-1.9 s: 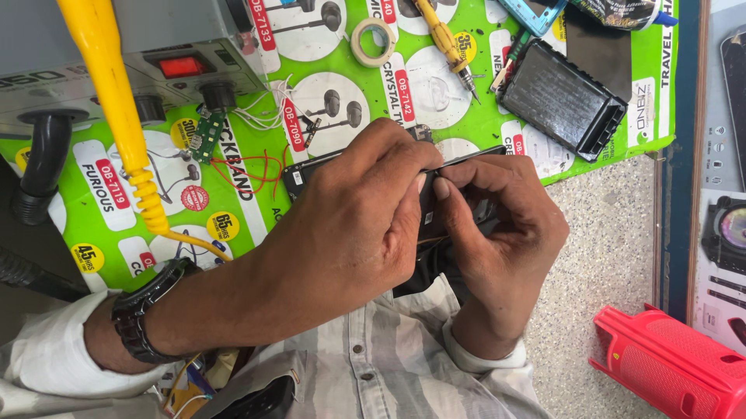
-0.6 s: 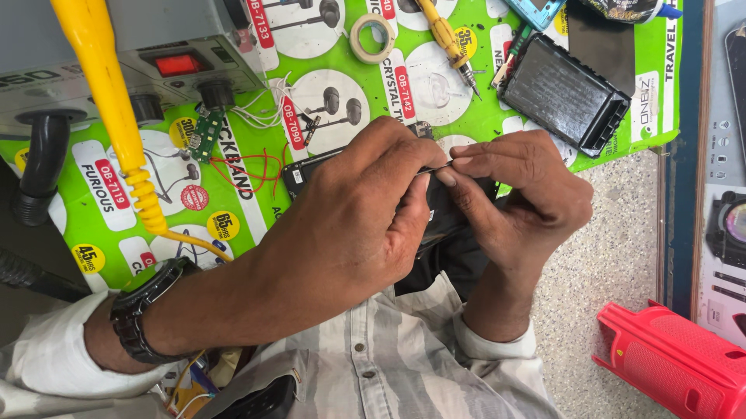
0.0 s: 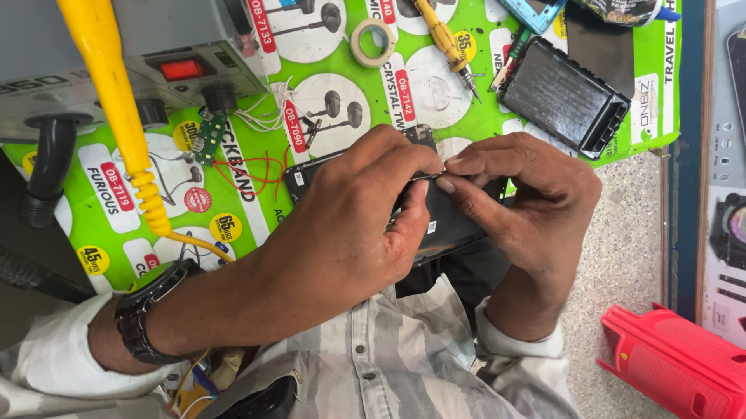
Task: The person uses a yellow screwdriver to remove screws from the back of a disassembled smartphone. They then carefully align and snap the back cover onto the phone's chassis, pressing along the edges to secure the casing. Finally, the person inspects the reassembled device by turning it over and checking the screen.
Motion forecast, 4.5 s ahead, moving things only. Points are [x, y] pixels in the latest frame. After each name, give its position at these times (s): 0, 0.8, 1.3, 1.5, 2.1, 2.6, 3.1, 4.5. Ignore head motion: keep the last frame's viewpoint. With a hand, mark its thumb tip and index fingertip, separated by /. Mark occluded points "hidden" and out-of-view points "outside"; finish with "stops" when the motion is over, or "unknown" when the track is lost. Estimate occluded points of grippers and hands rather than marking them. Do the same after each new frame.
black phone back cover: [443, 221] [446, 190] [438, 184] [430, 184] [434, 182] [443, 195] [453, 206] [460, 217]
left hand: [424, 196]/[437, 166] [454, 227]/[459, 99] [518, 287]/[462, 69] [510, 257]/[449, 76] [511, 256]/[462, 77] [509, 280]/[478, 98] [516, 302]/[481, 116] [447, 219]/[517, 131]
right hand: [448, 181]/[461, 160] [450, 164]/[461, 147] [444, 176]/[452, 159] [439, 179]/[449, 164] [438, 174]/[443, 158] [458, 186]/[463, 160] [467, 188]/[477, 162] [486, 195]/[513, 191]

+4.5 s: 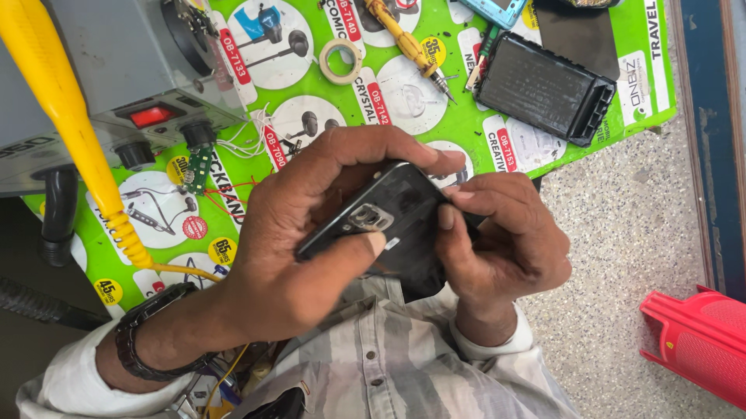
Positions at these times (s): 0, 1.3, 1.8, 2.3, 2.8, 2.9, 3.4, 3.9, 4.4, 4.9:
black phone back cover: [402, 227] [368, 235] [366, 235] [362, 229] [364, 232] [364, 233] [371, 237] [375, 236] stops
left hand: [369, 234]/[420, 143] [418, 248]/[417, 208] [414, 251]/[416, 209] [418, 241]/[424, 203] [416, 239]/[417, 208] [416, 241]/[417, 210] [424, 242]/[420, 219] [432, 244]/[428, 216] [430, 249]/[429, 214] [442, 240]/[436, 210]
right hand: [444, 198]/[469, 192] [408, 223]/[451, 214] [408, 211]/[449, 212] [427, 207]/[458, 212] [431, 211]/[455, 209] [430, 211]/[455, 209] [433, 219]/[462, 217] [439, 231]/[473, 225] [443, 229]/[466, 220] [436, 226]/[457, 213]

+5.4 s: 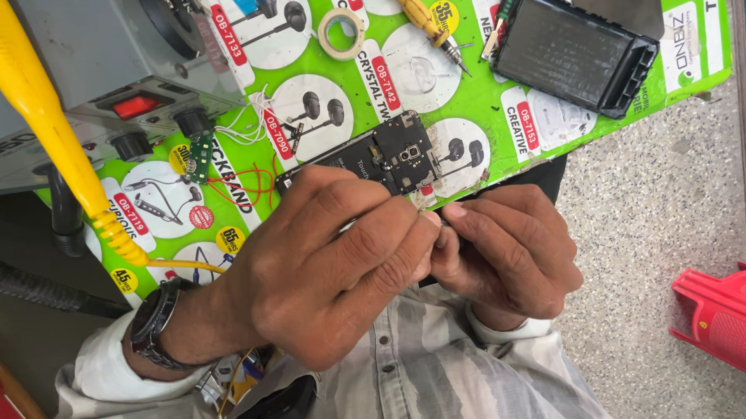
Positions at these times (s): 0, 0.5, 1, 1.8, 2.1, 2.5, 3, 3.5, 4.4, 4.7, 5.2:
black phone back cover: [434, 216] [434, 221] [435, 229] [385, 257] [383, 254] [384, 254] [387, 258] [386, 261] [383, 255] [433, 242] [438, 246]
left hand: [428, 254]/[430, 215] [418, 276]/[431, 227] [421, 271]/[434, 235] [426, 280]/[433, 241] [424, 285]/[425, 243] [425, 276]/[423, 244] [420, 286]/[430, 243] [416, 287]/[430, 249] [422, 270]/[422, 244] [419, 265]/[418, 238] [419, 272]/[422, 242]
right hand: [440, 216]/[462, 207] [443, 226]/[462, 211] [438, 234]/[458, 215] [429, 257]/[461, 229] [431, 254]/[469, 229] [436, 263]/[474, 243] [427, 273]/[470, 236] [428, 270]/[472, 244] [418, 281]/[453, 245] [416, 275]/[454, 237] [422, 274]/[464, 240]

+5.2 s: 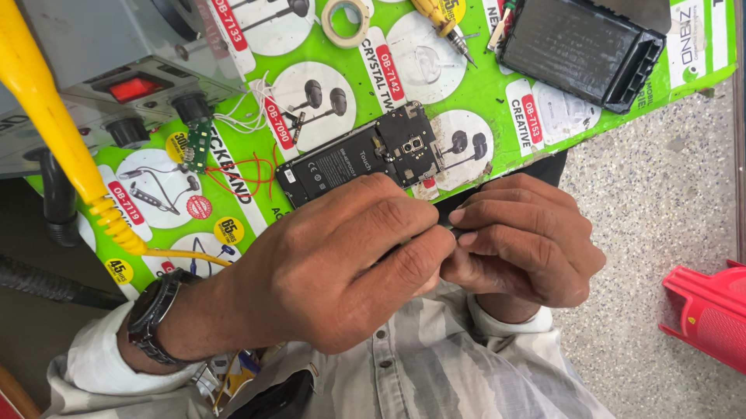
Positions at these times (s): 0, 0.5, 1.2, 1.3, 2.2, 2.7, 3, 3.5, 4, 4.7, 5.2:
black phone back cover: [452, 232] [449, 229] [446, 228] [448, 229] [465, 237] [460, 236] [452, 247] [449, 240] [446, 244] [430, 239] [412, 215]
left hand: [433, 258]/[439, 226] [435, 256]/[438, 225] [433, 261]/[436, 229] [434, 262]/[433, 229] [442, 261]/[441, 228] [445, 260]/[442, 226] [427, 245]/[449, 210] [418, 240]/[444, 195] [418, 233]/[443, 188] [404, 203]/[415, 188] [380, 182]/[391, 169]
right hand: [434, 260]/[477, 227] [433, 265]/[470, 225] [438, 272]/[472, 224] [438, 274]/[471, 220] [442, 261]/[501, 249] [449, 245]/[488, 231] [456, 205]/[485, 202] [462, 200]/[485, 182] [459, 208]/[478, 191] [444, 196]/[457, 173] [430, 189]/[445, 173]

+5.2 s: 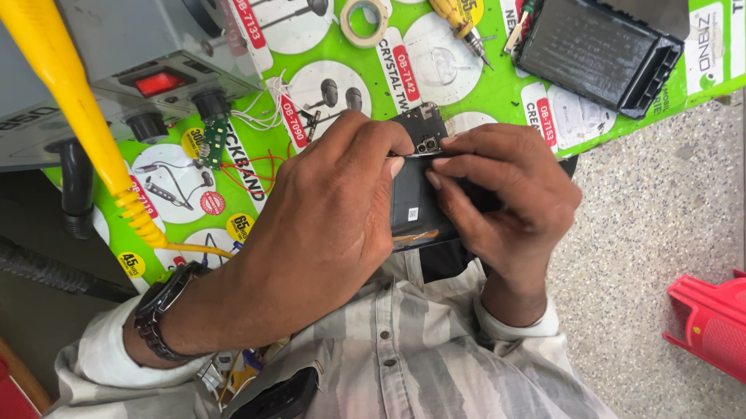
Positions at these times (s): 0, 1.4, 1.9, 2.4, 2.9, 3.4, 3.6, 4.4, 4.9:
black phone back cover: [417, 204] [411, 199] [414, 202] [413, 208] [414, 215] [423, 223] [424, 225] stops
left hand: [387, 168]/[398, 156] [390, 165]/[397, 146] [398, 170]/[402, 153] [393, 183]/[411, 132] [397, 190]/[410, 141] [400, 192]/[409, 157] [408, 194]/[409, 163] [409, 198]/[411, 154] [409, 200]/[407, 154]
right hand: [435, 180]/[450, 163] [419, 166]/[432, 154] [415, 162]/[437, 147] [416, 169]/[433, 142] [419, 173]/[431, 152] [426, 184]/[437, 157] [425, 185]/[438, 162] stops

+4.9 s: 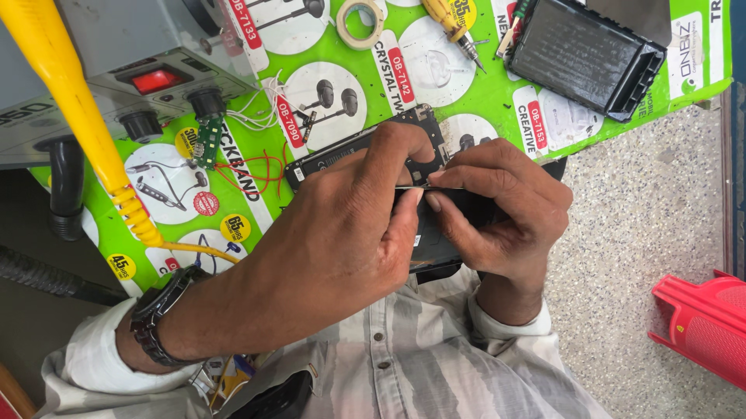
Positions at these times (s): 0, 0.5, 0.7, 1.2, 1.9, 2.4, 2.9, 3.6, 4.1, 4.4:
black phone back cover: [431, 233] [447, 183] [417, 167] [351, 226] [366, 225] [360, 242] [361, 236] [375, 258] [370, 262] [360, 255]
left hand: [416, 203]/[417, 158] [396, 169]/[340, 66] [398, 173]/[323, 33] [219, 123]/[324, 35] [336, 155]/[378, 64] [347, 159]/[383, 63] [329, 150]/[398, 76] [379, 175]/[423, 114] [383, 177]/[429, 114] [349, 162]/[405, 83]
right hand: [428, 193]/[444, 172] [492, 175]/[526, 113] [471, 183]/[519, 113] [515, 69]/[522, 45] [528, 108]/[522, 90] [491, 133]/[505, 114] [497, 152]/[507, 141] [416, 169]/[427, 153] [416, 163]/[454, 131] [462, 133]/[487, 123]

